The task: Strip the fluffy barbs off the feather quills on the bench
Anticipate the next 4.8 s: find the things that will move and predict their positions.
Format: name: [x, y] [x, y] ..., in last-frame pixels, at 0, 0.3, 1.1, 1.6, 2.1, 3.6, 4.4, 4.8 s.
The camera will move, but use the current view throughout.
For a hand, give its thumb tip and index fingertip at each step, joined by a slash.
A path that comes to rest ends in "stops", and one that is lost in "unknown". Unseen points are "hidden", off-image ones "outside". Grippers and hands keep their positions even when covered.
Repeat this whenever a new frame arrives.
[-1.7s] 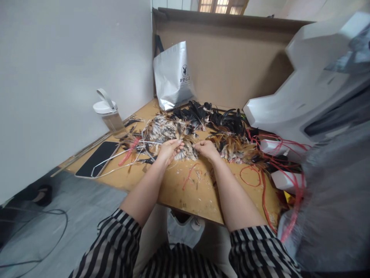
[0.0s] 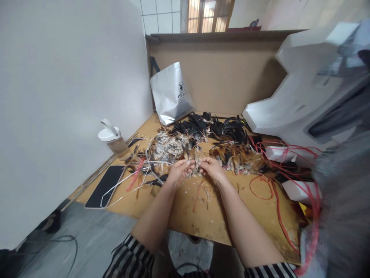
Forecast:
left hand: [191, 162]/[192, 161] [191, 161]/[192, 160] [195, 164]/[196, 165] [197, 165]/[197, 167] [197, 166]/[197, 167] [191, 161]/[191, 161] [195, 165]/[195, 166] [197, 167]/[196, 169]
right hand: [198, 162]/[200, 164] [200, 159]/[203, 163] [200, 160]/[201, 163] [197, 162]/[198, 164] [198, 161]/[199, 163] [200, 170]/[200, 171] [200, 170]/[200, 170] [202, 168]/[201, 168]

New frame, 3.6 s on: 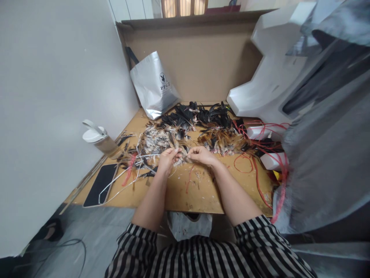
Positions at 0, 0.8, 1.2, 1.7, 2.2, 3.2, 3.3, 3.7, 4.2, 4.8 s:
small bunch of brown feathers: [174, 144] [179, 146] [183, 148] [183, 148] [183, 148] [171, 143] [172, 143] [175, 144] [175, 144] [181, 147]
left hand: [179, 150]/[180, 149] [184, 153]/[184, 154] [185, 155]/[186, 157] [186, 155]/[186, 159] [185, 154]/[186, 157] [175, 148]/[176, 149] [176, 148]/[177, 149] [179, 149]/[180, 150] [178, 150]/[179, 150] [184, 153]/[185, 154]
right hand: [188, 157]/[188, 157] [189, 157]/[188, 157] [190, 154]/[189, 154] [189, 153]/[189, 154] [185, 151]/[186, 152] [193, 146]/[193, 147] [194, 148]/[193, 149] [193, 147]/[192, 146] [192, 145]/[192, 147] [190, 146]/[191, 148]

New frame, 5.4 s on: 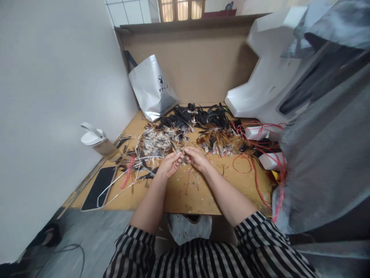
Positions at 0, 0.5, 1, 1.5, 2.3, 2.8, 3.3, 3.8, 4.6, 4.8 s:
right hand: [185, 150]/[183, 150] [185, 151]/[187, 153] [185, 151]/[184, 153] [186, 158]/[186, 159] [187, 151]/[187, 149] stops

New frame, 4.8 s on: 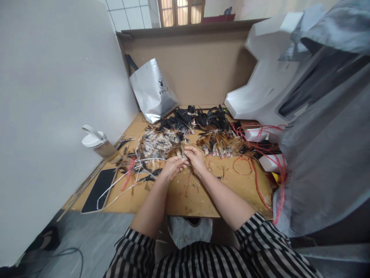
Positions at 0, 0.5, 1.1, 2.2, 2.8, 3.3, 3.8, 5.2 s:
left hand: [186, 160]/[186, 161] [189, 163]/[189, 166] [179, 154]/[180, 155] [184, 158]/[185, 160] stops
right hand: [185, 152]/[185, 149] [187, 151]/[186, 152] [194, 146]/[196, 147] [184, 151]/[185, 152] [184, 155]/[185, 154] [184, 154]/[185, 157] [183, 156]/[185, 159] [180, 157]/[184, 157]

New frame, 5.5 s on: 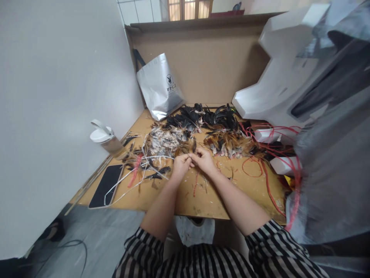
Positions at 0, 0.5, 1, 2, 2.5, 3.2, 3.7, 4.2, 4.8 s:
left hand: [191, 158]/[194, 160] [191, 154]/[193, 154] [189, 153]/[190, 155] [185, 152]/[186, 151] [184, 152]/[185, 151] [192, 156]/[192, 156] [187, 155]/[188, 153] [188, 155]/[189, 154] [191, 156]/[192, 157]
right hand: [190, 155]/[196, 159] [195, 149]/[195, 152] [187, 156]/[187, 162] [196, 148]/[197, 151] [199, 145]/[200, 146] [193, 148]/[194, 150] [195, 148]/[191, 151] [195, 151]/[195, 153] [191, 152]/[192, 155]

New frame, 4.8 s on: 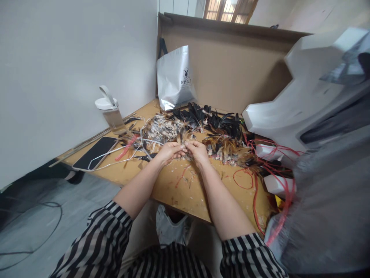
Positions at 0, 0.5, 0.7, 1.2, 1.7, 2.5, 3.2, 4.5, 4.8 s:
right hand: [185, 143]/[186, 146] [185, 144]/[186, 146] [187, 143]/[188, 147] [186, 143]/[187, 145] [185, 144]/[186, 146] [188, 141]/[187, 144] [199, 139]/[197, 143] [194, 140]/[193, 143] [191, 140]/[189, 143]

